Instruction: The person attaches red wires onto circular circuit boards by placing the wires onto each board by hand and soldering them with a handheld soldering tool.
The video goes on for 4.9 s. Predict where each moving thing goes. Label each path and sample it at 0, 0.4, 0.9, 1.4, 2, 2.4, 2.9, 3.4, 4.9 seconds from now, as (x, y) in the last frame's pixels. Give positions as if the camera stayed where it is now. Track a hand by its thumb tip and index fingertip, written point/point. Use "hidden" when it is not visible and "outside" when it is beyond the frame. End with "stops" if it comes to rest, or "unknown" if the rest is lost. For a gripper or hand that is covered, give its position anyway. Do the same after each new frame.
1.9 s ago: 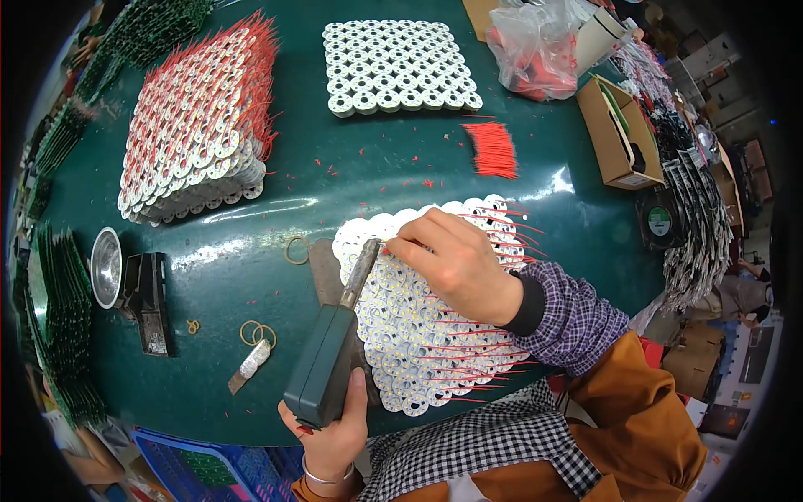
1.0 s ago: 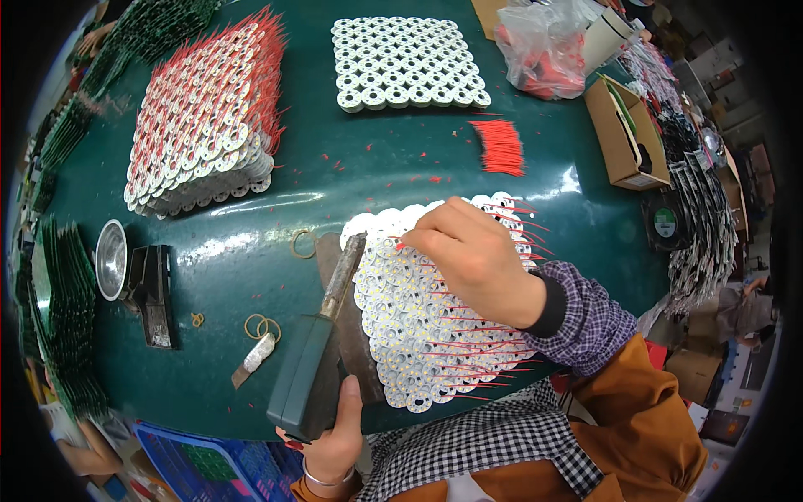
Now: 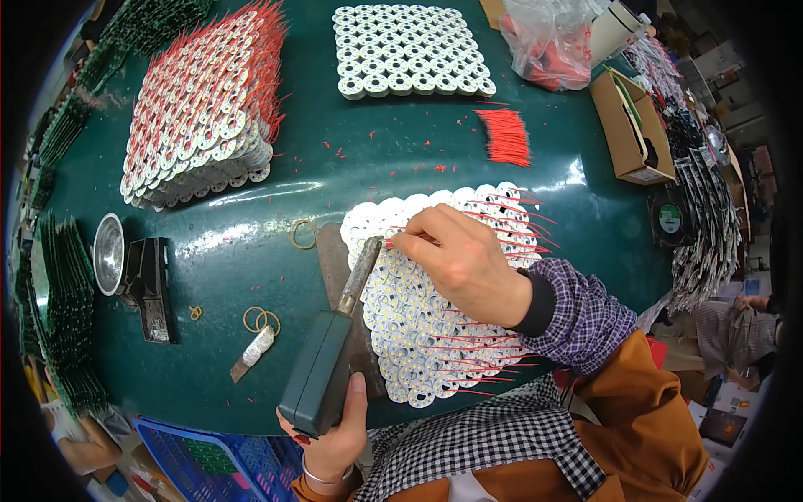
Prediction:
dark green soldering gun: (321, 358) (323, 357) (308, 366) (323, 358) (307, 388) (327, 372) (336, 366) (320, 388) (314, 391)
small bunch of red wires: (389, 243) (389, 243) (390, 246) (392, 244) (406, 251) (402, 259) (401, 257) (405, 265) (400, 267)
left hand: (348, 379)/(328, 359) (346, 379)/(325, 361) (343, 384)/(311, 359) (349, 382)/(327, 362) (350, 406)/(310, 377) (368, 394)/(340, 372) (371, 387)/(351, 376) (356, 403)/(322, 377) (353, 406)/(316, 384)
right hand: (417, 256)/(410, 245) (419, 256)/(403, 240) (415, 254)/(403, 240) (415, 254)/(403, 240) (429, 261)/(425, 252) (427, 269)/(422, 260) (421, 267)/(420, 259) (424, 270)/(422, 266) (425, 275)/(417, 270)

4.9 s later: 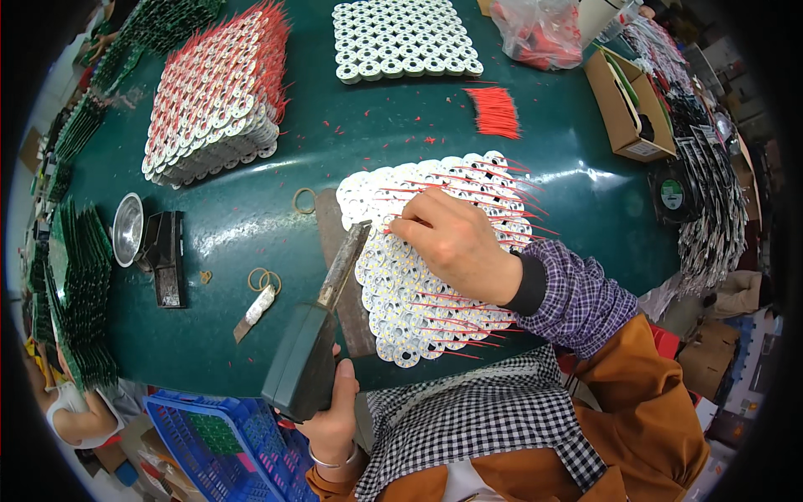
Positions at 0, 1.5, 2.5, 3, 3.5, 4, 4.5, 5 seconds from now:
dark green soldering gun: (306, 348) (314, 362) (309, 374) (332, 372) (339, 367) (324, 376) (316, 369) (309, 377)
small bunch of red wires: (389, 230) (403, 255) (398, 251) (414, 266) (411, 263) (411, 263) hidden hidden
left hand: (342, 365)/(308, 342) (347, 378)/(316, 352) (346, 386)/(324, 368) (362, 392)/(339, 370) (361, 387)/(348, 375) (362, 393)/(337, 373) (350, 384)/(314, 358) (345, 390)/(308, 362)
right hand: (413, 238)/(405, 232) (430, 262)/(425, 256) (422, 257)/(414, 253) (440, 276)/(437, 273) (436, 276)/(434, 272) (436, 277)/(434, 269) (505, 130)/(504, 126) (493, 122)/(498, 119)

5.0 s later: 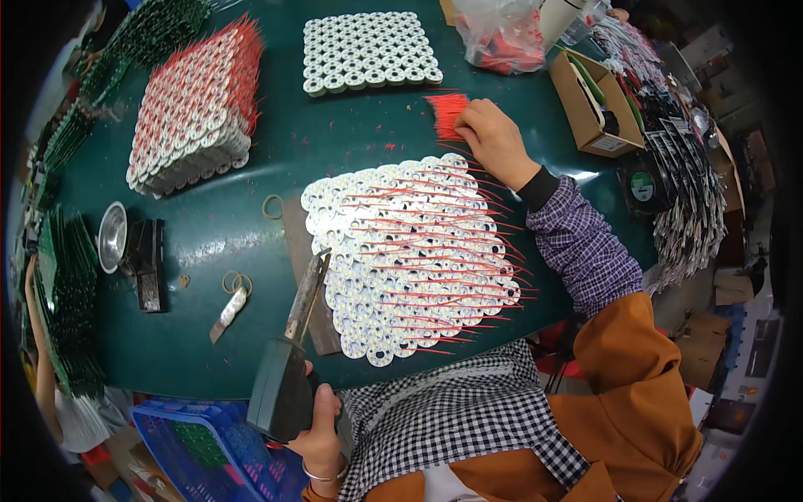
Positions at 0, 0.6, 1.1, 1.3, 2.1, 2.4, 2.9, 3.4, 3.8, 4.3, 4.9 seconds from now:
dark green soldering gun: (284, 376) (289, 384) (315, 385) (320, 383) (291, 394) (250, 383) (252, 319) (274, 310) (274, 313) (240, 330) (273, 321)
small bunch of red wires: (452, 132) (392, 258) (381, 281) (379, 281) (381, 279) (394, 271) (343, 207) (341, 208) (341, 207) (382, 202) (334, 219)
left hand: (319, 389)/(283, 362) (327, 398)/(287, 372) (341, 401)/(318, 381) (343, 400)/(322, 381) (327, 406)/(295, 381) (291, 395)/(247, 366) (293, 338)/(261, 312) (304, 332)/(283, 314) (302, 335)/(280, 317) (278, 345)/(244, 317) (305, 341)/(282, 325)
right hand: (459, 128)/(463, 125) (414, 264)/(405, 256) (409, 291)/(394, 278) (405, 290)/(395, 280) (405, 289)/(397, 280) (421, 278)/(416, 269) (360, 213)/(357, 210) (362, 217)/(356, 213) (363, 218)/(360, 216) (408, 210)/(400, 205) (355, 226)/(345, 219)

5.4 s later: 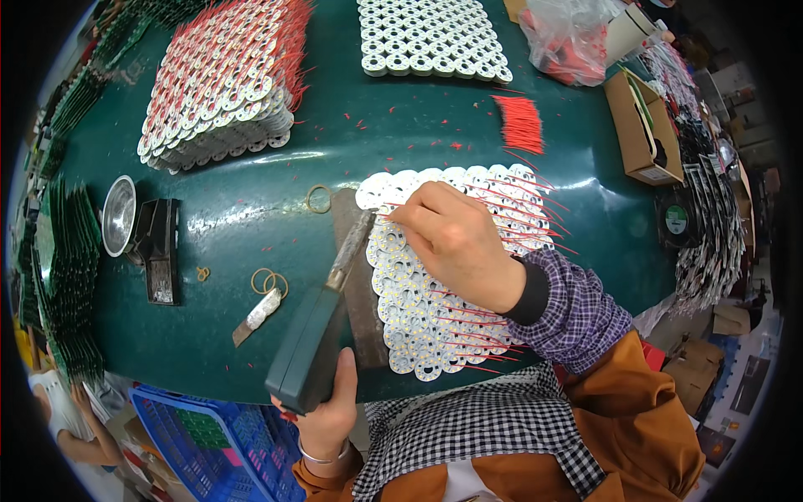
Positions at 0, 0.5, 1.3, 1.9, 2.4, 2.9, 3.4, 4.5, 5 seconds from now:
dark green soldering gun: (310, 335) (310, 347) (310, 354) (307, 336) (310, 333) (293, 349) (309, 353) (308, 361) (321, 364)
small bunch of red wires: (388, 217) (400, 233) (396, 232) hidden hidden hidden hidden hidden hidden
small bunch of red wires: hidden hidden hidden (510, 141) (512, 135) (418, 223) (392, 247) (398, 247) (407, 260)
left hand: (334, 355)/(317, 339) (350, 366)/(321, 339) (343, 372)/(321, 353) (340, 360)/(309, 337) (346, 353)/(327, 340) (338, 366)/(306, 339) (347, 372)/(318, 351) (338, 378)/(311, 354) (356, 384)/(331, 364)
right hand: (410, 230)/(409, 226) (424, 241)/(415, 234) (422, 242)/(423, 242) (517, 148)/(518, 141) (519, 138)/(523, 135) (452, 225)/(437, 216) (412, 257)/(408, 248) (429, 258)/(413, 246) (431, 273)/(421, 261)

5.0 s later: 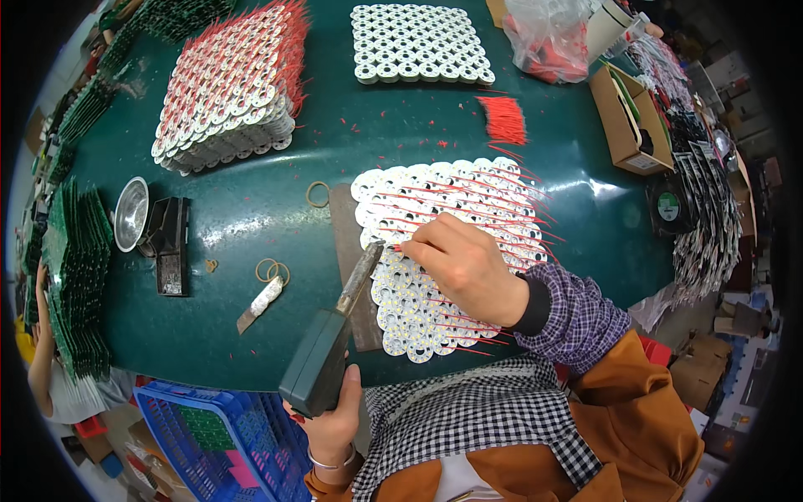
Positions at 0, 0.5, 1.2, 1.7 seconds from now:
dark green soldering gun: (320, 350) (325, 348) (306, 362) (325, 347)
left hand: (353, 370)/(329, 351) (347, 369)/(331, 353) (339, 376)/(313, 355) (349, 368)/(331, 349)

